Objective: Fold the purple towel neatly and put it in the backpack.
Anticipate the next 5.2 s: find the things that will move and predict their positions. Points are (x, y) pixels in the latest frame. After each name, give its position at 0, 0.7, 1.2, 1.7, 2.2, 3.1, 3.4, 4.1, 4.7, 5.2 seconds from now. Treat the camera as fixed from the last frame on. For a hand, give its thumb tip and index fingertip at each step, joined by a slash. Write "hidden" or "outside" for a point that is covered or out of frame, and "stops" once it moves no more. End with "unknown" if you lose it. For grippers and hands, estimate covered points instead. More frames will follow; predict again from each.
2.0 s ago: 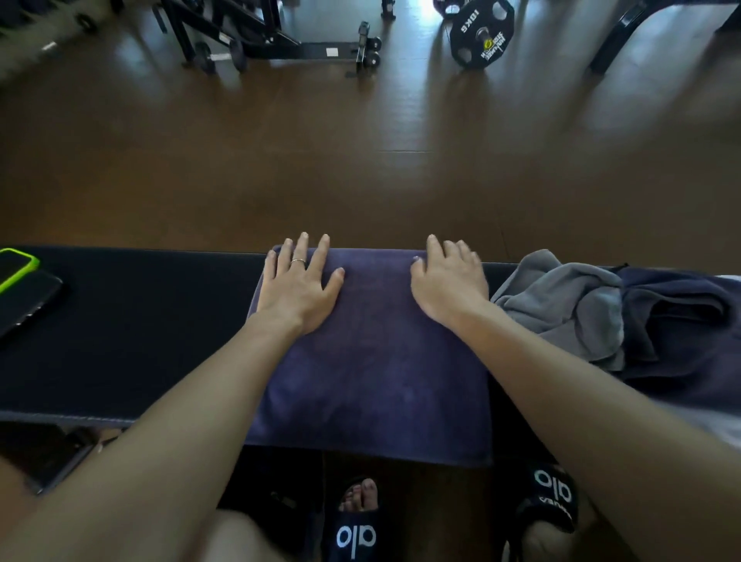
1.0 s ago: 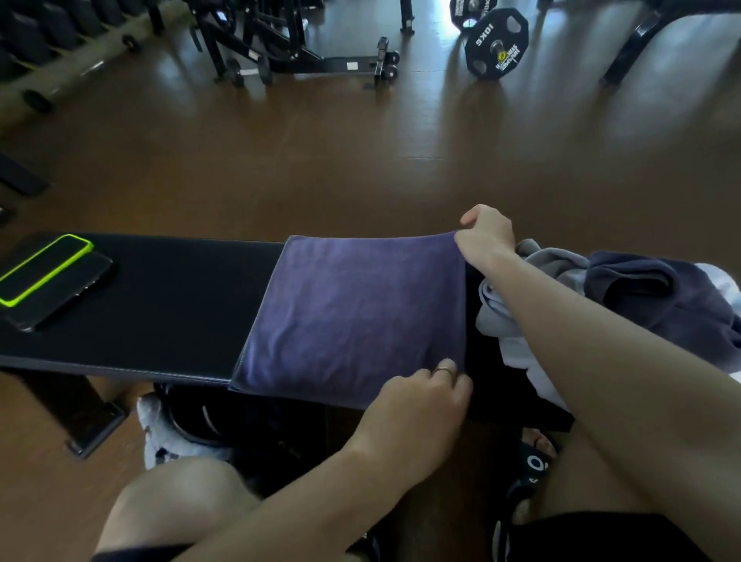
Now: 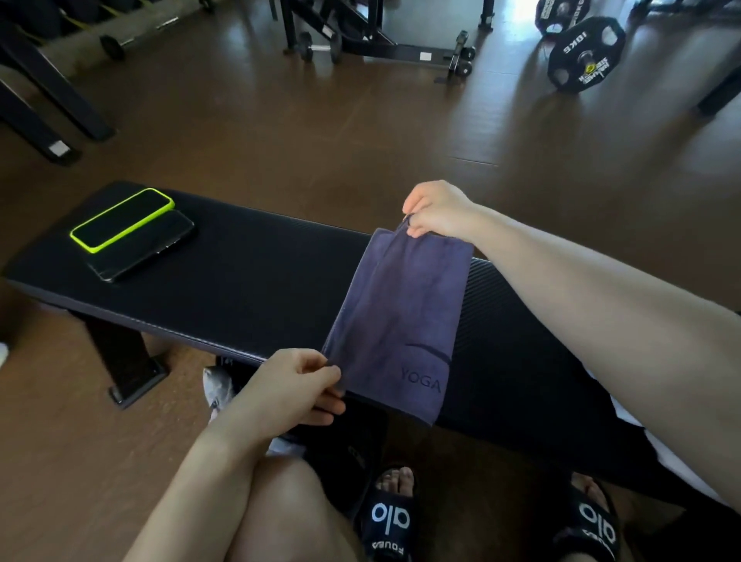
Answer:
purple YOGA towel: (403, 319) (397, 320) (392, 319) (383, 321) (382, 320) (380, 323) (377, 323) (400, 315) (408, 324) (408, 324)
left hand: (336, 369)/(340, 385) (316, 372)/(320, 385) (308, 362)/(310, 382) (296, 370)/(299, 383) (293, 362)/(292, 379) (294, 371)/(295, 380) (299, 369)/(289, 361) (343, 393)/(337, 386) (362, 296)/(358, 288) (354, 308)/(358, 292)
right hand: (419, 231)/(406, 219) (401, 221)/(393, 222) (401, 208)/(398, 212) (392, 220)/(390, 220) (398, 214)/(400, 212) (388, 227)/(387, 217) (393, 227)/(386, 209) (416, 413)/(403, 363) (418, 289)/(433, 255) (415, 260)/(435, 230)

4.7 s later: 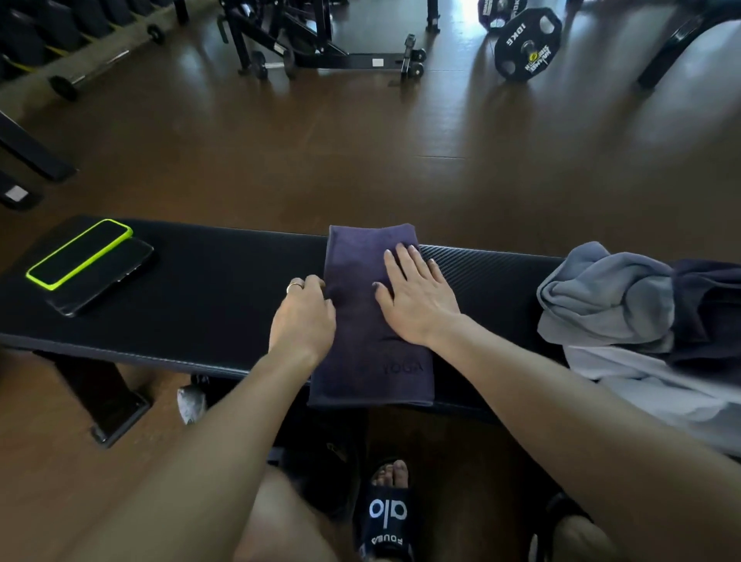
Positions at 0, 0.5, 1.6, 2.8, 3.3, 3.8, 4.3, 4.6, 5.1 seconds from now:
purple YOGA towel: (370, 315) (370, 315) (376, 312) (377, 298) (375, 293) (376, 291) (377, 290) (378, 291) (380, 285)
left hand: (325, 296)/(321, 289) (319, 308)/(321, 292) (330, 423)/(342, 364) (318, 325)/(329, 331) (324, 302)/(330, 306) (324, 307)/(329, 297) (353, 315)/(352, 317) (359, 358)/(355, 320) (332, 325)/(336, 322)
right hand: (378, 281)/(390, 248) (373, 255)/(390, 224) (414, 409)/(398, 349) (416, 314)/(427, 344) (419, 306)/(425, 315) (418, 299)/(433, 313) (409, 320)/(421, 316) (420, 340)/(416, 321) (433, 306)/(433, 308)

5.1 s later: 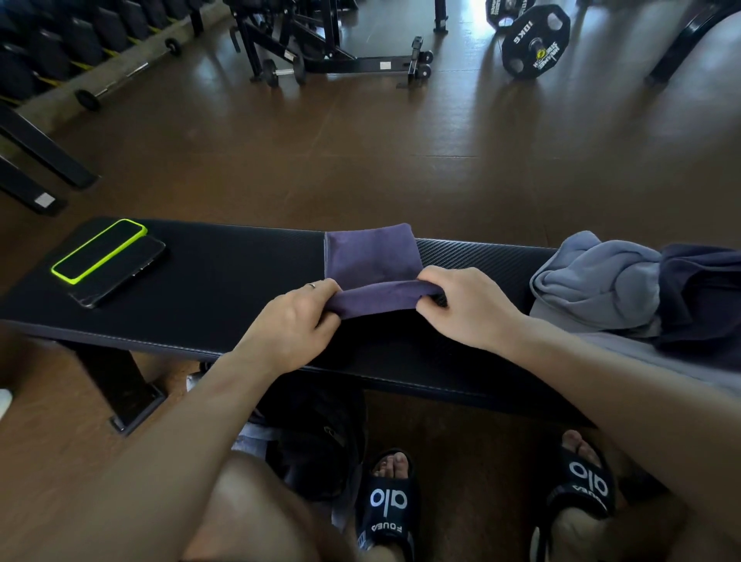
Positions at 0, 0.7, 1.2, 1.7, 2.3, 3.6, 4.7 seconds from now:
purple YOGA towel: (375, 276) (372, 290) (370, 288) (375, 285) (370, 297) (377, 350) (349, 326)
left hand: (328, 313)/(332, 310) (331, 301)/(330, 293) (344, 317)/(366, 300) (363, 336)/(363, 296) (329, 293)/(330, 285) (339, 337)/(339, 344) (328, 349)/(322, 328)
right hand: (425, 294)/(426, 296) (416, 279)/(425, 274) (422, 287)/(423, 287) (419, 313)/(411, 289) (412, 274)/(413, 272) (425, 323)/(409, 326) (378, 332)/(364, 316)

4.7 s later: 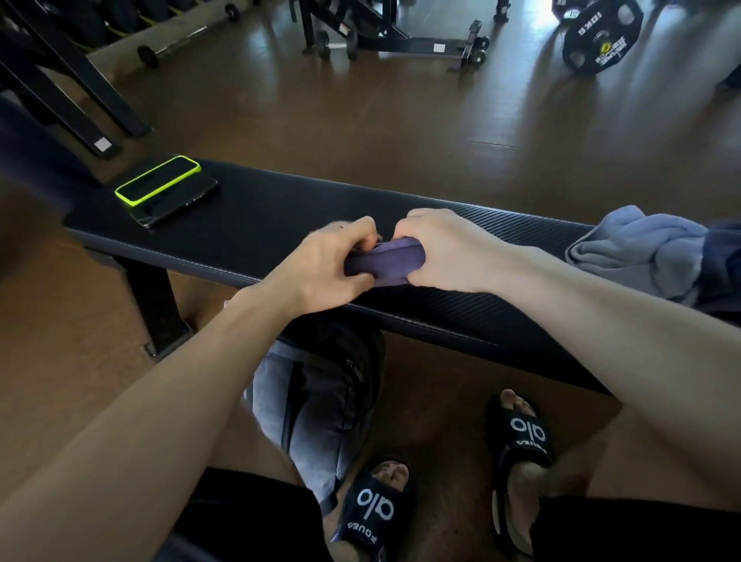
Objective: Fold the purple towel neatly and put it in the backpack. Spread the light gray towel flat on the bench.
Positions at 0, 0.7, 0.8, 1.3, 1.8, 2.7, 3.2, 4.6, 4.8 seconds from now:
purple YOGA towel: (386, 261) (352, 253) (341, 259) (281, 290) (232, 348) hidden hidden hidden hidden
light gray towel: (639, 253) (639, 253) (639, 253) (639, 253) (639, 253) (639, 253) (623, 248) (514, 241) (486, 238)
gray backpack: (315, 400) (315, 400) (315, 400) (300, 402) (278, 409) (272, 369) stops
left hand: (365, 277)/(361, 257) (322, 262)/(337, 234) (304, 265)/(319, 241) (269, 305)/(264, 310) (195, 370)/(194, 364) (346, 246)/(333, 247) (564, 283)/(575, 245) (518, 230)/(503, 206) (455, 192)/(457, 199)
right hand: (411, 273)/(400, 256) (380, 269)/(375, 241) (361, 277)/(352, 232) (283, 289)/(304, 287) (251, 369)/(261, 359) (387, 243)/(379, 248) (601, 270)/(601, 259) (560, 213)/(552, 188) (536, 226)/(543, 230)

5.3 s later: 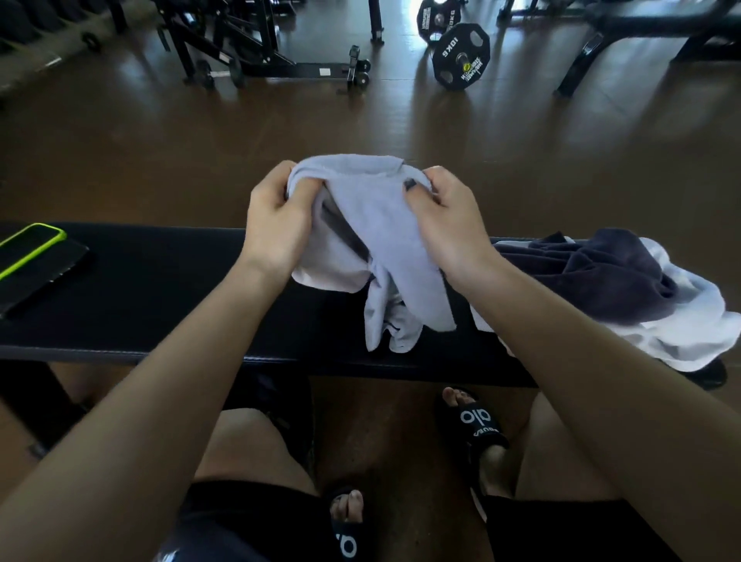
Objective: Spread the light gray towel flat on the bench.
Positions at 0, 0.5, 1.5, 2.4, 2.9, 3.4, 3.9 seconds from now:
light gray towel: (370, 238) (348, 247) (346, 219) (348, 288) (359, 286) (331, 280) (330, 286)
left hand: (315, 180)/(311, 201) (302, 182)/(285, 187) (260, 125)/(243, 145) (294, 278)/(279, 289) (268, 282)/(245, 280) (152, 319)/(128, 325) (210, 304)/(198, 277)
right hand: (415, 187)/(419, 201) (408, 222)/(411, 221) (402, 153)/(415, 151) (413, 351)/(427, 348) (294, 329)/(282, 294) (279, 317)/(277, 293) (278, 334)/(265, 298)

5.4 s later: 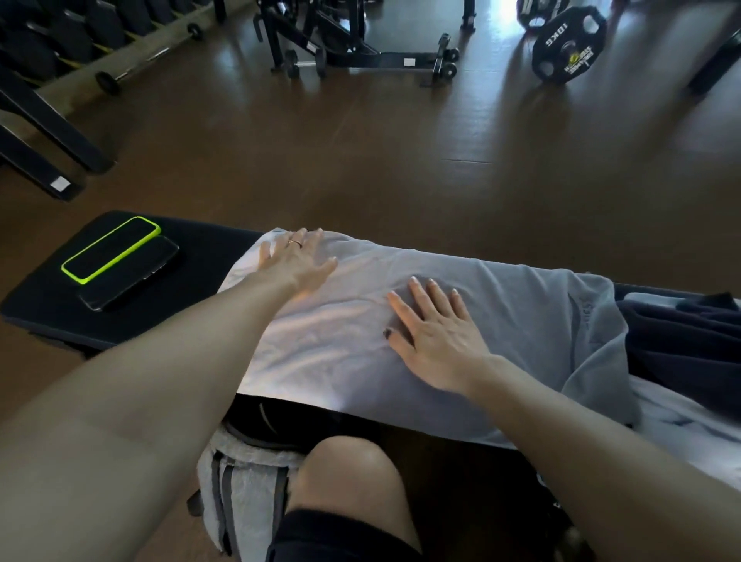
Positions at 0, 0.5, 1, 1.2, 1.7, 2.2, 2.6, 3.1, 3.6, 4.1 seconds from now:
light gray towel: (428, 334) (426, 329) (424, 327) (422, 324) (407, 334) stops
left hand: (333, 256)/(316, 229) (304, 235)/(298, 239) (282, 250)/(279, 258) (284, 230)/(280, 236) (323, 237)/(316, 232) (316, 229)/(292, 226) (443, 284)/(443, 256) (395, 323)/(394, 281) (289, 319)/(283, 286) (249, 303)/(245, 275)
right hand: (389, 326)/(391, 286) (380, 326)/(385, 287) (385, 327)/(383, 287) (380, 327)/(384, 287) (380, 325)/(384, 286) (409, 316)/(413, 280) (464, 311)/(469, 278) (403, 390)/(407, 335) (333, 376)/(338, 327) (301, 344)/(313, 303)

